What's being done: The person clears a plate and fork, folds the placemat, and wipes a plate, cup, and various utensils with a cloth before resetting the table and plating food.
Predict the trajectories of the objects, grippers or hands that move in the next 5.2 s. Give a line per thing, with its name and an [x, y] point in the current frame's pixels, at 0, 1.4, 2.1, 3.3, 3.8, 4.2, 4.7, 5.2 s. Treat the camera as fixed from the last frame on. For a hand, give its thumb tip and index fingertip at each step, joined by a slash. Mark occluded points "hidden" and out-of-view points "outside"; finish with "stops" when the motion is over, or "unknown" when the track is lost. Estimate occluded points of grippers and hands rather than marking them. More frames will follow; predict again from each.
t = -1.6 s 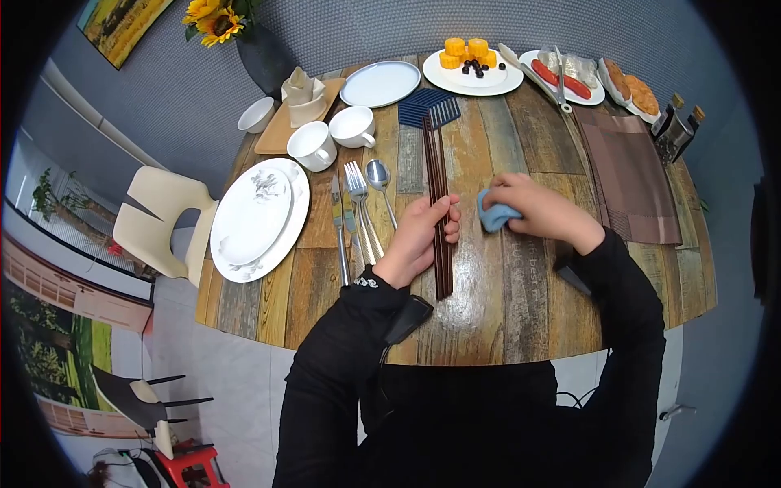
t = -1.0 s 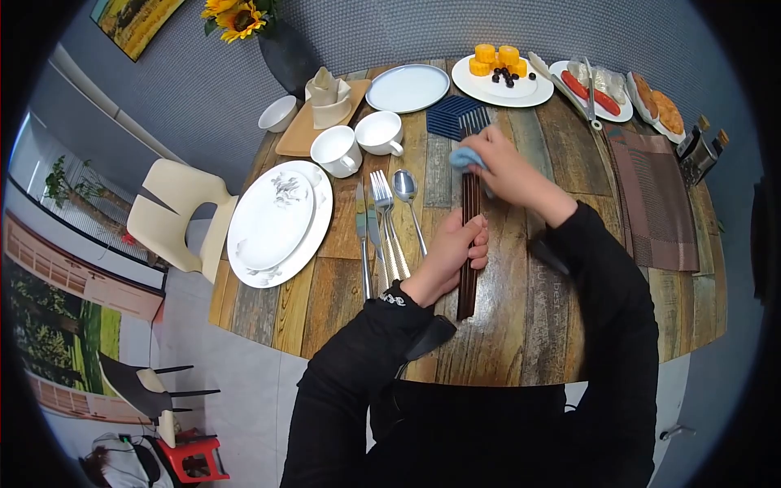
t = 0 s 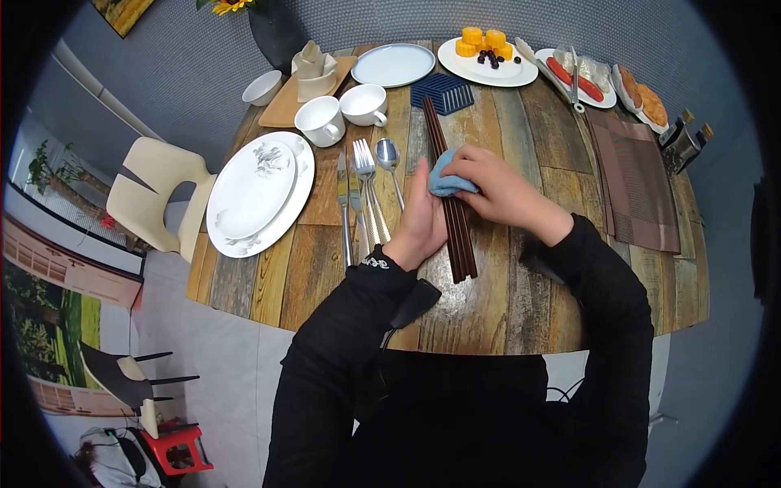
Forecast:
bundle of dark brown chopsticks: [448, 195] [441, 190] [406, 125] [425, 58] [421, 58] [420, 57] [415, 55] [423, 62]
blue cloth: [448, 178] [512, 216] [529, 193] stops
left hand: [420, 158]/[462, 160] [454, 175]/[455, 177] [415, 111]/[415, 114] [391, 149]/[402, 138] [396, 152]/[407, 145] [398, 155]/[408, 150] [373, 146]/[383, 146] [376, 169]/[377, 183]
right hand: [460, 192]/[449, 176] [515, 229]/[505, 200] [420, 184]/[424, 179] [433, 70]/[433, 77] [431, 74]/[433, 72] [430, 75]/[435, 70] [430, 66]/[433, 58] [409, 192]/[413, 186]

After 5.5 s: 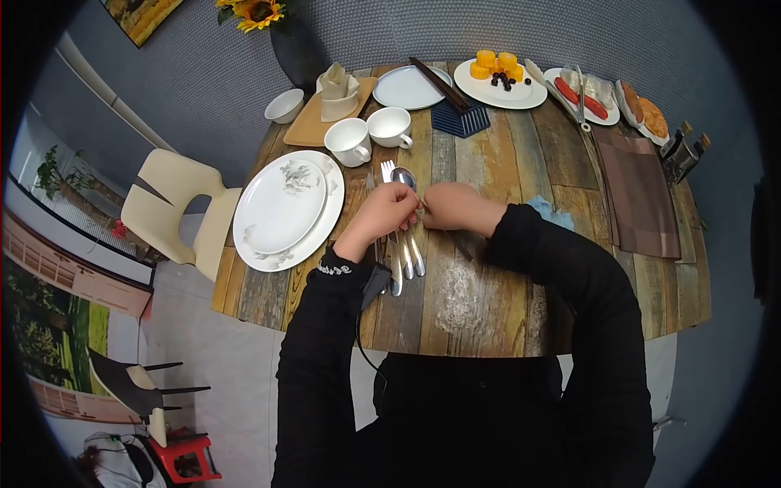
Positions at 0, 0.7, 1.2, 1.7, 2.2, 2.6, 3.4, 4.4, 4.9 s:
blue cloth: [549, 213] [549, 213] [534, 217] [465, 195] [479, 162] [493, 158] [499, 267] [515, 201] [463, 191]
metal spoon: [409, 223] [458, 216] [469, 237] [465, 238] [469, 233] [472, 230] [472, 220] [465, 228] [470, 237]
left hand: [416, 198]/[419, 209] [456, 181]/[475, 188] [475, 211]/[476, 206] [473, 214]/[472, 212] [473, 209]/[473, 209] [459, 199]/[484, 203] [459, 194]/[474, 186] [454, 191]/[466, 198] [476, 213]/[478, 206]
right hand: [432, 221]/[436, 214] [484, 215]/[484, 213] [546, 228]/[532, 211] [476, 203]/[465, 191] [488, 174]/[482, 157] [495, 166]/[489, 144] [515, 272]/[497, 272] [518, 207]/[506, 188] [477, 192]/[459, 187]

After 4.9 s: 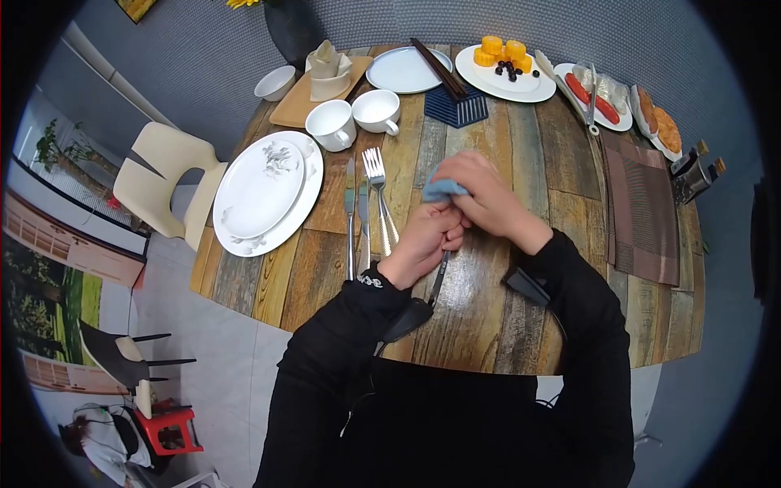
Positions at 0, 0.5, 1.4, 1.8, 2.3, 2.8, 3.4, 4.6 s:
blue cloth: [444, 190] [472, 156] [451, 280] [445, 259] [443, 274] [454, 304] [491, 240] [496, 243]
metal spoon: [447, 242] [443, 233] [436, 229] [434, 225] [434, 221] [435, 225] [434, 228] [427, 101]
left hand: [458, 214]/[460, 207] [452, 201]/[459, 199] [437, 194]/[451, 185] [438, 191]/[447, 179] [435, 189]/[441, 173] [436, 189]/[442, 176] [430, 188]/[440, 183] [421, 145]/[421, 129]
right hand: [461, 192]/[440, 185] [478, 167]/[465, 146] [475, 283]/[447, 286] [468, 268]/[443, 268] [471, 282]/[444, 285] [479, 306]/[452, 313] [501, 253]/[490, 228] [457, 124]/[462, 118]

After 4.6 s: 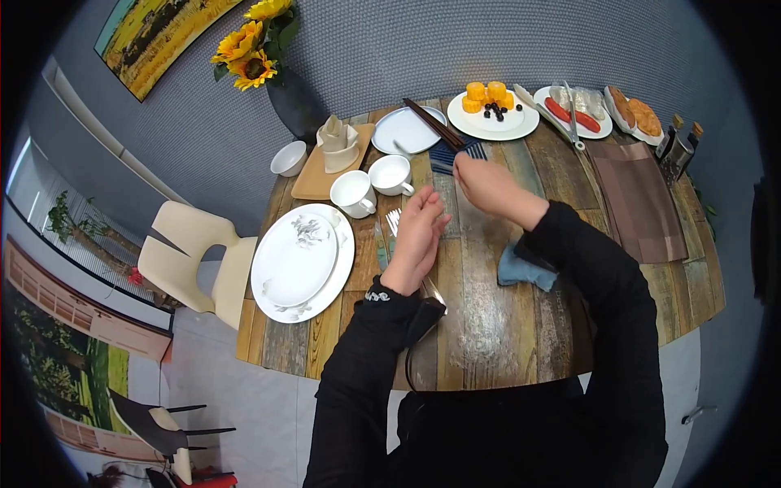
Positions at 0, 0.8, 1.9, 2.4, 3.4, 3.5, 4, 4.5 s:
metal spoon: [436, 162] [428, 134] [422, 128] stops
metal fork: [412, 261] [412, 261] [412, 261] [412, 261] [422, 265] [422, 264] [429, 250] [473, 270]
left hand: [438, 201]/[435, 187] [385, 239]/[393, 233] [386, 242]/[392, 237] [379, 241]/[385, 234] [371, 238]/[380, 234] [372, 237]/[381, 233] [420, 225]/[440, 229] [472, 241]/[486, 238]
right hand: [463, 176]/[467, 170] [429, 131]/[432, 132] [423, 130]/[424, 133] [428, 220]/[433, 211] [416, 257]/[428, 262] [417, 256]/[430, 263] [421, 241]/[433, 252] [532, 288]/[516, 266]

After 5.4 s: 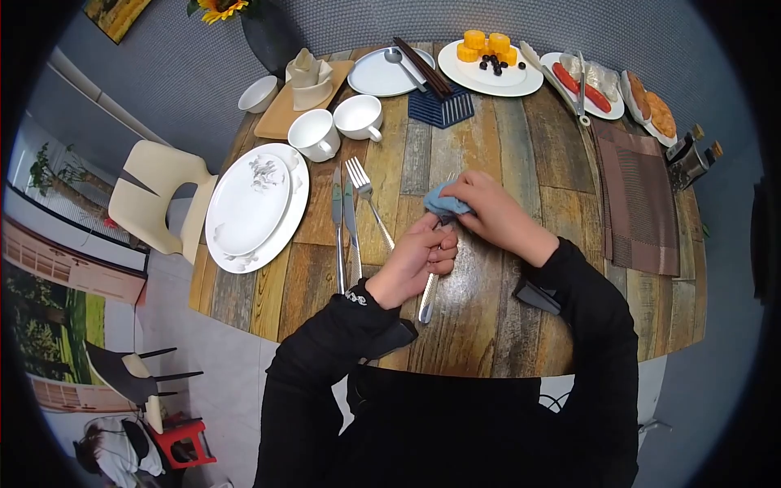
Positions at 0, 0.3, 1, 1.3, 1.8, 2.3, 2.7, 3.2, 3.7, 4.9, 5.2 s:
blue cloth: [447, 201] [457, 166] [435, 219] [443, 271] [460, 304] [482, 213] [485, 208] [485, 187] [442, 173] [443, 254] [455, 287]
metal fork: [437, 254] [439, 250] [437, 245] [433, 239] [431, 234] [420, 234] [418, 242] [438, 238] [435, 246] [439, 239] [444, 244]
left hand: [450, 235]/[452, 219] [452, 236]/[459, 216] [414, 208]/[442, 193] [420, 211]/[440, 192] [424, 206]/[437, 195] [398, 200]/[431, 196] [402, 202]/[429, 214] [440, 212]/[446, 206] [441, 217]/[445, 213] [432, 216]/[438, 194] [442, 225]/[440, 197]
right hand: [462, 213]/[447, 195] [474, 176]/[462, 158] [461, 233]/[435, 222] [474, 275]/[443, 274] [487, 301]/[460, 308] [492, 222]/[476, 198] [491, 211]/[478, 188] [486, 196]/[479, 170] [453, 180]/[439, 161] [473, 259]/[446, 258] [485, 288]/[459, 290]

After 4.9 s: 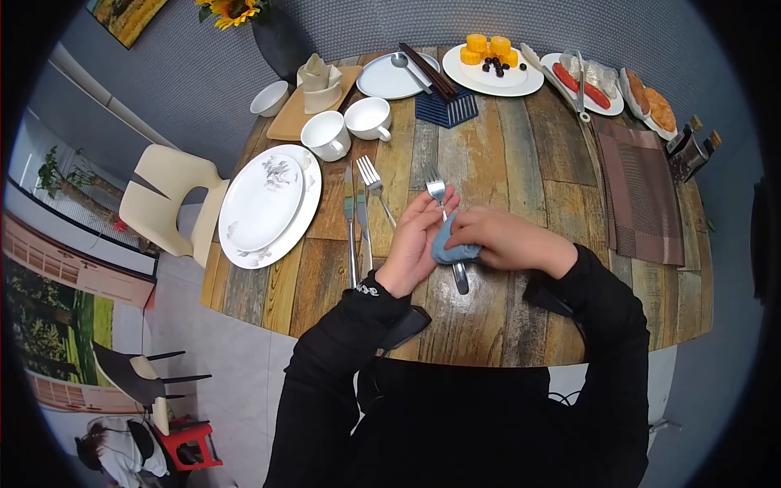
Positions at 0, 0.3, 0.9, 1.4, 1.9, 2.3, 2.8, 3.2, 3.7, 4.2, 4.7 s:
blue cloth: [451, 245] [464, 277] [501, 215] stops
metal fork: [447, 229] [452, 234] [453, 236] [443, 228] [426, 191] [430, 99] [403, 83] [398, 80] stops
left hand: [440, 208]/[445, 187] [450, 216]/[447, 190] [450, 212]/[452, 191] [436, 198]/[441, 183] [408, 179]/[404, 158] [390, 180]/[401, 163] [345, 187]/[356, 180] [343, 189]/[353, 184] [343, 191]/[353, 186] [337, 190]/[345, 183] [324, 185]/[338, 179]
right hand: [480, 248]/[454, 247] [493, 275]/[467, 277] [517, 225]/[497, 212] [481, 248]/[481, 223] [456, 228]/[436, 190] [442, 103]/[446, 113] [404, 90]/[412, 92] [401, 90]/[406, 99] [411, 85]/[416, 81] [412, 103]/[419, 100] [386, 217]/[402, 212]

